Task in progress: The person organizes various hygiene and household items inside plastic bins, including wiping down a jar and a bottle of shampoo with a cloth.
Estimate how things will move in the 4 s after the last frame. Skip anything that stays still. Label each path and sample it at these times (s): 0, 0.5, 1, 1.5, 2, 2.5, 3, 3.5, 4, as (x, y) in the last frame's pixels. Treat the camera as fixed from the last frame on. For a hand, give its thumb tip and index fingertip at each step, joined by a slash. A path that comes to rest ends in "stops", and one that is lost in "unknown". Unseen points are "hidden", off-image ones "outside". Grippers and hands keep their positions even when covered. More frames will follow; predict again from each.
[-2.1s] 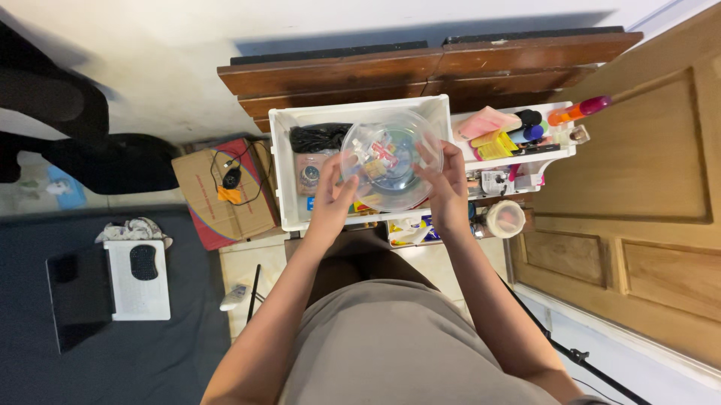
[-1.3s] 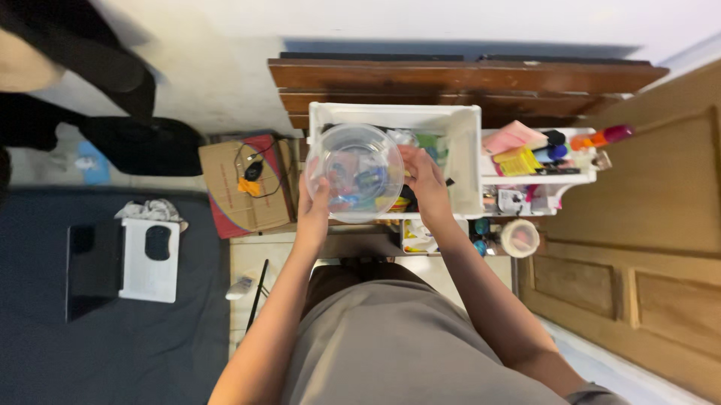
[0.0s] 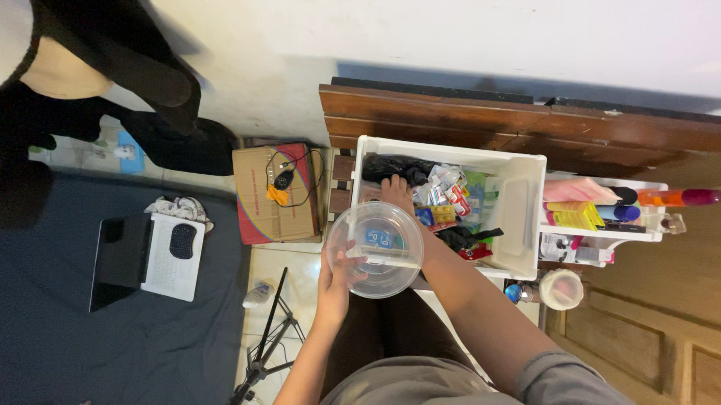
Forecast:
clear round plastic container: (375, 250) (373, 243) (377, 232) (435, 245) (508, 278) (573, 312) (602, 324) (593, 315) (617, 332)
pink square box: (373, 196) (379, 199) (446, 200) (496, 232) (571, 292) (607, 320) (583, 305) (562, 302) (593, 305)
left hand: (339, 252)/(338, 231) (337, 247)/(336, 226) (342, 239)/(339, 217) (404, 244)/(402, 221) (486, 267)/(477, 243) (557, 299)/(543, 274) (588, 308)/(569, 287) (577, 300)/(563, 281) (591, 315)/(580, 294)
right hand: (370, 205)/(385, 187) (386, 202)/(394, 195) (473, 211)/(467, 195) (548, 254)/(529, 235) (623, 322)/(616, 302) (666, 349)/(652, 334) (618, 318)/(610, 317) (587, 308)/(577, 310) (602, 310)/(595, 312)

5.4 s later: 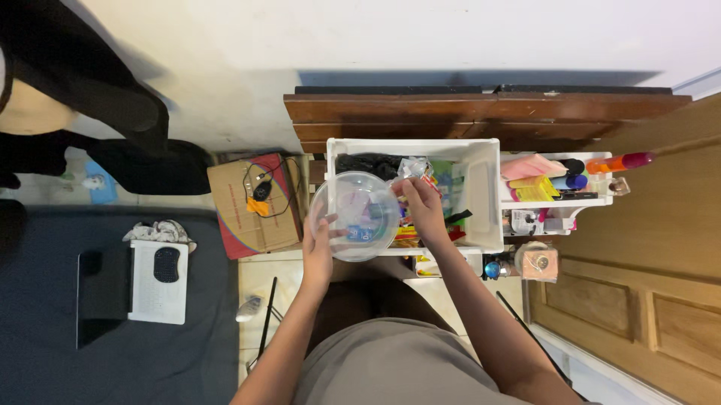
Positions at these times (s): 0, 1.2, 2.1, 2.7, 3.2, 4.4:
clear round plastic container: (355, 216) (346, 216) (359, 215) (371, 212) (366, 212) (393, 204)
left hand: (322, 220)/(321, 204) (312, 224)/(312, 207) (325, 220)/(323, 204) (334, 216)/(333, 199) (331, 217)/(328, 201) (356, 206)/(356, 189)
right hand: (404, 186)/(396, 189) (372, 214)/(380, 203) (390, 211)/(392, 207) (416, 194)/(421, 190) (448, 198)/(457, 192) (483, 181)/(491, 175)

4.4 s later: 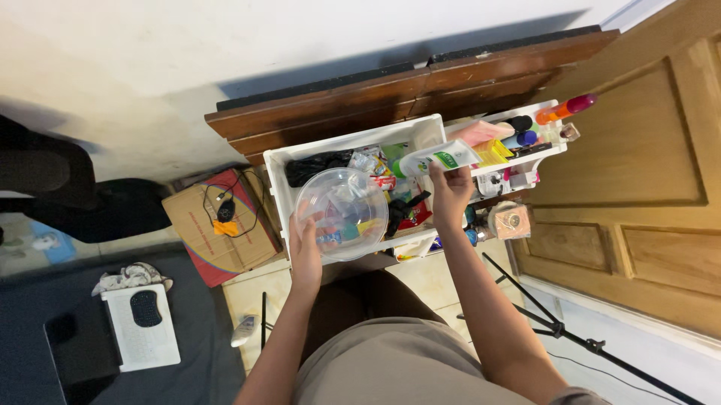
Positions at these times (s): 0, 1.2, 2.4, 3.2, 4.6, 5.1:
clear round plastic container: (341, 214) (411, 196) (329, 195) (317, 201) stops
white tube with green cap: (436, 160) (478, 155) stops
green shampoo tube: (395, 154) (395, 154) (395, 154) (395, 154) (417, 162) (429, 163)
left hand: (309, 219)/(307, 201) (386, 199)/(377, 184) (315, 207)/(285, 191) (340, 199)/(335, 184) (348, 212)/(348, 197) (424, 209)/(398, 166)
right hand: (434, 164)/(442, 155) (478, 161)/(482, 160) (355, 180)/(356, 173) (401, 168)/(407, 163) (415, 177)/(427, 173) (428, 179)/(428, 166)

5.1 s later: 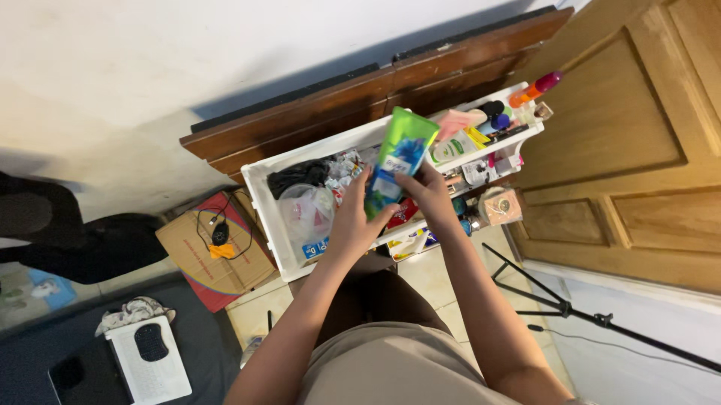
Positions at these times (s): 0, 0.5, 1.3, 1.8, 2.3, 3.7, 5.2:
green shampoo tube: (399, 161) (395, 179) (414, 199) (423, 200) (430, 195) (411, 191) (367, 159)
white wiping cloth: hidden hidden hidden (458, 223) (443, 211) (431, 119) (392, 255)
left hand: (397, 205)/(366, 166) (406, 219)/(376, 185) (432, 231)/(388, 198) (437, 238)/(391, 200) (426, 243)/(400, 196) (382, 173)/(412, 187) (346, 156)/(384, 147)
right hand: (399, 176)/(398, 163) (484, 192)/(475, 199) (383, 240)/(384, 234) (460, 224)/(472, 217) (439, 234)/(419, 215) (439, 158)/(424, 120) (427, 253)/(400, 247)

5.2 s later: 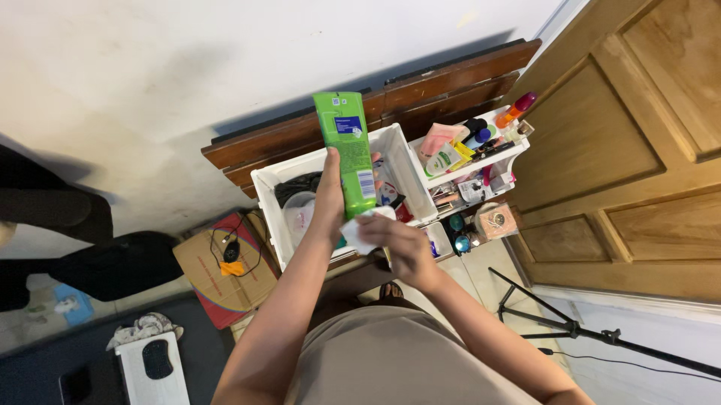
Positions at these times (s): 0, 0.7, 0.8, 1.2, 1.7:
green shampoo tube: (349, 155) (368, 187) (359, 165) (361, 171) (341, 162)
white wiping cloth: (365, 230) (367, 113) (360, 159) (395, 144) (363, 174)
left hand: (328, 148)/(364, 146) (333, 171)/(360, 165) (321, 169)/(364, 158) (345, 161)/(350, 146) (303, 161)/(359, 146)
right hand: (396, 229)/(370, 221) (368, 153)/(347, 132) (363, 188)/(341, 172) (409, 140)/(404, 110) (364, 206)/(334, 174)

